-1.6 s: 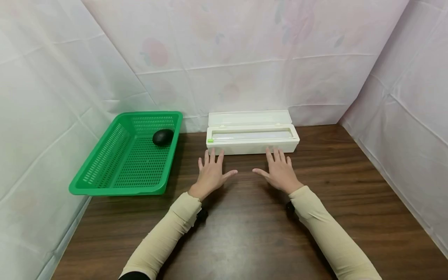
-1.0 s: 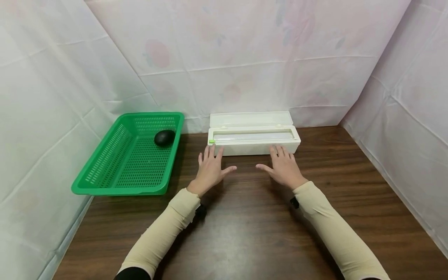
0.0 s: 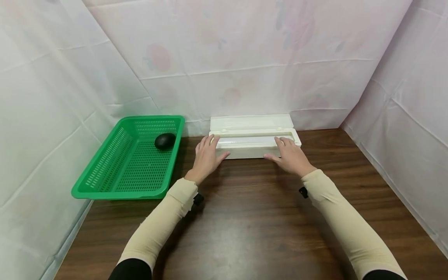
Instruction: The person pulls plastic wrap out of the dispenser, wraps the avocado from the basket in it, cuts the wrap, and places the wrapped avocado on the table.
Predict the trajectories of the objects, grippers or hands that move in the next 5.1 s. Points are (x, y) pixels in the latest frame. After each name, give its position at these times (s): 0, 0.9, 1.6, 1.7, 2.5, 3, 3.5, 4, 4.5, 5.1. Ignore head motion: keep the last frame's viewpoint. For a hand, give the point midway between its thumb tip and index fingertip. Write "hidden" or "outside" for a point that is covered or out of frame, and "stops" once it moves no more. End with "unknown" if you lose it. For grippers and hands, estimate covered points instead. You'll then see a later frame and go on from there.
left hand: (219, 145) (216, 139) (215, 139) (215, 139) (217, 139) (215, 139) (214, 138) (213, 137) stops
right hand: (265, 146) (275, 141) (282, 139) (283, 139) (283, 140) (285, 139) (285, 134) stops

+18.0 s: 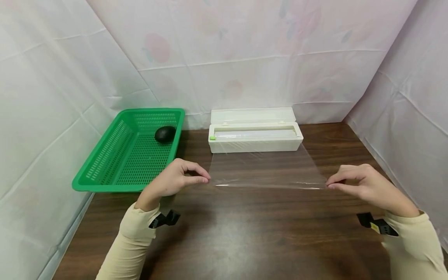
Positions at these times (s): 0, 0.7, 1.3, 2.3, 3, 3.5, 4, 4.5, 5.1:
clear plastic wrap: (262, 166) (261, 176) (259, 178) stops
left hand: (202, 182) (208, 200) (211, 213) (214, 220) (214, 221) (214, 223) (217, 213) (218, 215) (219, 205)
right hand: (326, 189) (311, 204) (305, 215) (303, 219) (306, 221) (313, 222) (304, 215) stops

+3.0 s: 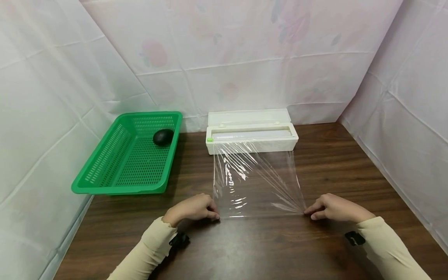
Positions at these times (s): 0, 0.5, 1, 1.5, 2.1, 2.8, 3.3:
left hand: (212, 220) (212, 223) (215, 212) (216, 215) (217, 205) (210, 175) (198, 156)

